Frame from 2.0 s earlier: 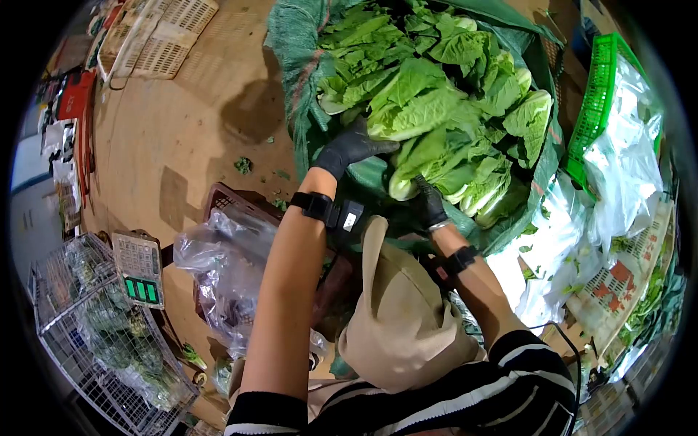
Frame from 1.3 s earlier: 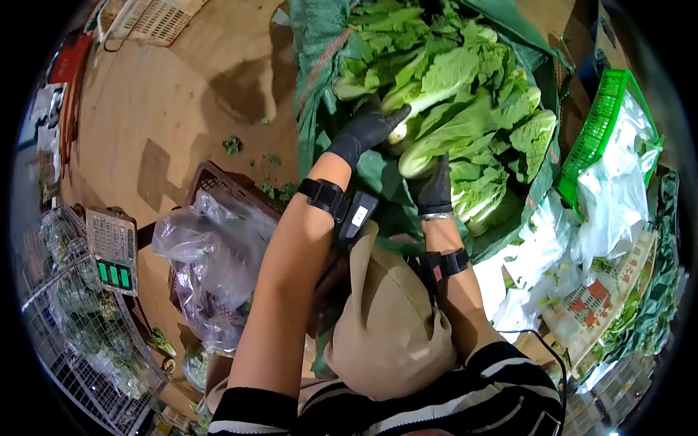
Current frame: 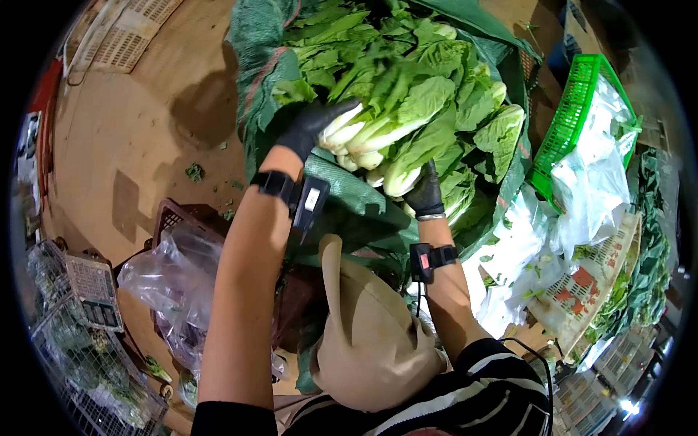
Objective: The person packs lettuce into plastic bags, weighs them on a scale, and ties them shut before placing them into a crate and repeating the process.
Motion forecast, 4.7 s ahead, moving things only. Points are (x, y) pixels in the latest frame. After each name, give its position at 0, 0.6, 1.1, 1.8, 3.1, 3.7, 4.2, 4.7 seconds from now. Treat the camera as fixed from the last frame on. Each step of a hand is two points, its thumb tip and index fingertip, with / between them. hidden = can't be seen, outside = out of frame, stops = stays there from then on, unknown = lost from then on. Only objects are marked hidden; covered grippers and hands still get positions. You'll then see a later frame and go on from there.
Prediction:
bunch of lettuce: (398, 122) (474, 248) (184, 399) (198, 321) (193, 330) (196, 330) (199, 320) (189, 319)
clear plastic bag: (177, 289) (177, 289) (177, 289) (177, 289) (213, 289) (217, 293) (203, 334) (207, 319)
left hand: (363, 103)/(358, 107) (335, 380)/(283, 260) (185, 426)/(162, 405) (187, 321)/(170, 294) (214, 348)/(198, 339) (205, 380)/(203, 374) (180, 409)/(173, 406) (222, 320)/(195, 309)
right hand: (432, 155)/(413, 142) (493, 265)/(479, 222) (242, 383)/(232, 376) (226, 349)/(224, 344) (225, 330)/(191, 331) (216, 330)/(187, 329) (219, 326)/(196, 325) (133, 252)/(148, 223)

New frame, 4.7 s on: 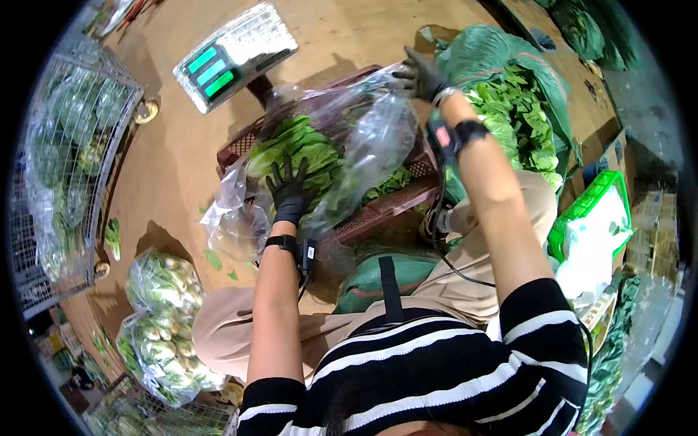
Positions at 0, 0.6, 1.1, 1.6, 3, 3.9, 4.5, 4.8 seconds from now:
bunch of lettuce: hidden (507, 202) (507, 202) (507, 199) (509, 186) (527, 190) (432, 116) (316, 182)
clear plastic bag: (327, 163) (339, 149) stops
left hand: (317, 185)/(305, 156) (353, 159)/(349, 137) (503, 140)/(498, 142) (487, 171)/(473, 158) (476, 170)/(494, 168) (521, 182)/(517, 180) (471, 186)/(446, 144) (382, 189)/(368, 180)
right hand: (400, 56)/(395, 61) (538, 188)/(539, 180) (500, 226)/(495, 224) (499, 224)/(496, 230) (511, 206)/(508, 206) (518, 219)/(517, 212) (532, 76)/(517, 42) (348, 117)/(306, 94)

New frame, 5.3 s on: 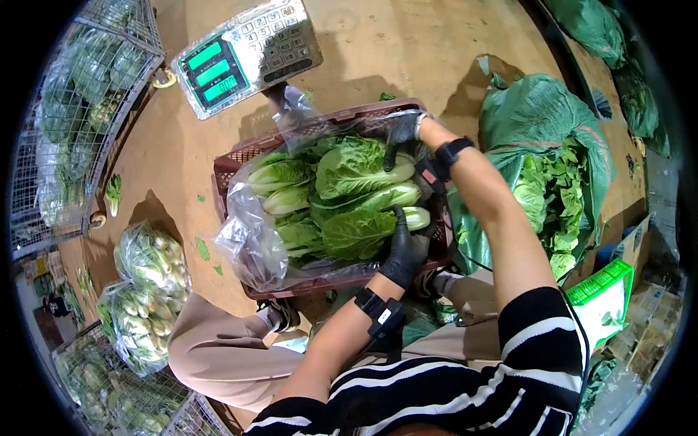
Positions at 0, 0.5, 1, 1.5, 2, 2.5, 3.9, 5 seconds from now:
bunch of lettuce: (365, 196) (363, 189) (379, 183) (368, 183) (367, 185) (373, 191) (368, 191) (378, 221)
clear plastic bag: (300, 213) (300, 213) (300, 213) (321, 213) (321, 208) (338, 207) (330, 195) (332, 208)
left hand: (396, 204)/(418, 199) (392, 193)/(416, 193) (380, 205)/(393, 160) (373, 206)/(372, 152) (371, 203)/(371, 152) (372, 201)/(374, 162) (382, 222)/(379, 160) (150, 246)/(141, 237)
right hand: (388, 158)/(374, 134) (404, 201)/(369, 153) (402, 200)/(381, 162) (421, 155)/(410, 139) (440, 202)/(446, 188) (509, 220)/(503, 210) (417, 146)/(418, 144) (479, 141)/(482, 142)

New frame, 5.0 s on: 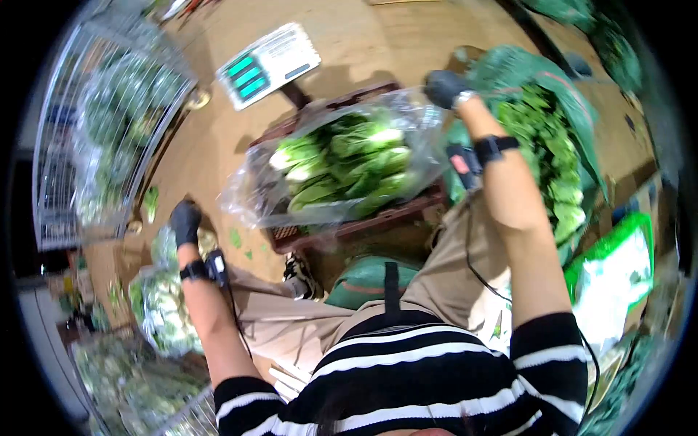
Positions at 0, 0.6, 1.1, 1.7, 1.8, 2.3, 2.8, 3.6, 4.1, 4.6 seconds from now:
clear plastic bag: (338, 166) (346, 176) (395, 134) stops
left hand: (192, 207)/(185, 201) (226, 179)/(225, 177) (252, 151)/(235, 120) (551, 178)/(547, 176) (562, 188)/(562, 185) (578, 216)/(584, 188) (569, 217)/(581, 193) (571, 218)/(579, 190) (564, 218)/(578, 192) (564, 220)/(577, 191)
right hand: (429, 89)/(434, 90) (384, 105)/(379, 82) (502, 130)/(495, 92) (537, 262)/(534, 263) (550, 266)/(547, 267) (566, 238)/(567, 247) (571, 236)/(571, 242) (570, 229)/(575, 238) (563, 231)/(572, 242) (569, 229)/(569, 233)

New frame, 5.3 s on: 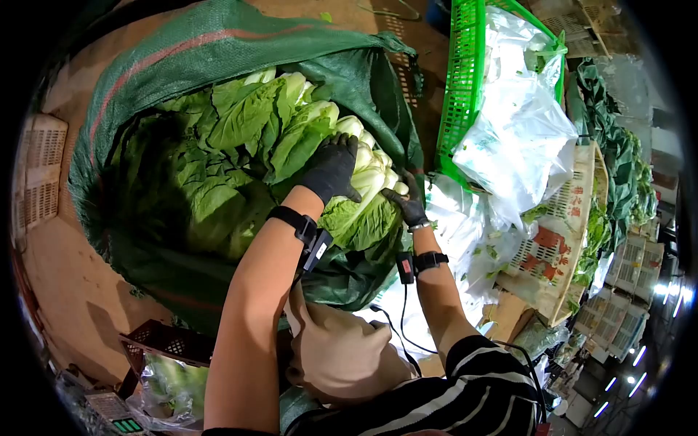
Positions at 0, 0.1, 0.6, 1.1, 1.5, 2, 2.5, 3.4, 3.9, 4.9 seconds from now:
bunch of lettuce: (362, 194) (362, 189) (418, 309) hidden outside (191, 389) (201, 395) (201, 394) (204, 384) (175, 388)
clear plastic bag: (169, 395) (169, 395) (169, 395) (169, 395) (169, 395) (169, 395) (169, 395) outside outside (182, 397)
left hand: (354, 192)/(352, 134) (359, 193)/(355, 136) (387, 326)/(366, 289) unknown
right hand: (383, 189)/(397, 168) (384, 186)/(393, 165) (463, 289)/(515, 241) unknown

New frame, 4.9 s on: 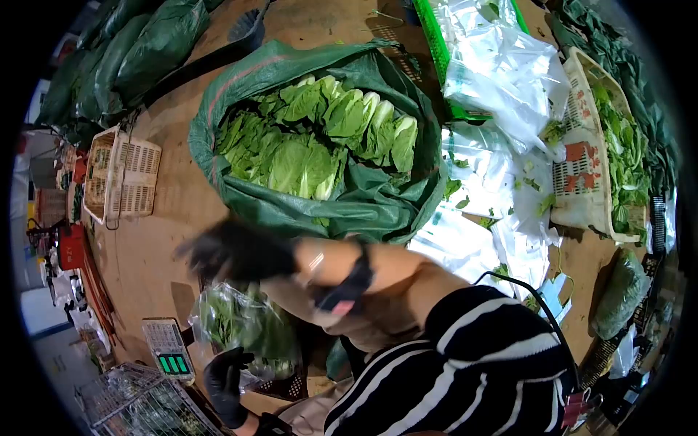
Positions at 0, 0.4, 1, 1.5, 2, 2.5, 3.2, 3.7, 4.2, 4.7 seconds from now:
bunch of lettuce: (387, 136) (387, 136) (390, 143) (396, 146) (399, 155) (369, 85) (202, 336) (257, 363) (268, 334) (273, 342)
clear plastic bag: (245, 332) (245, 332) (245, 332) (245, 332) (245, 332) (245, 332) (245, 332) (245, 332) (245, 332) (251, 353)
left hand: (237, 360)/(238, 347) (295, 157)/(299, 151) (373, 100)/(367, 93) (379, 110)/(362, 99) (384, 118)/(372, 110) (303, 118)/(258, 63) (210, 382)/(198, 370) (251, 415)/(241, 401) (262, 374)/(265, 370) (253, 390)/(257, 392)
right hand: (204, 277)/(192, 263) (342, 88)/(355, 84) (392, 110)/(403, 103) (395, 121)/(407, 122) (400, 144)/(404, 132) (388, 81)/(400, 32) (180, 404)/(158, 380) (235, 404)/(232, 396) (254, 375)/(237, 379) (260, 369)/(235, 379)

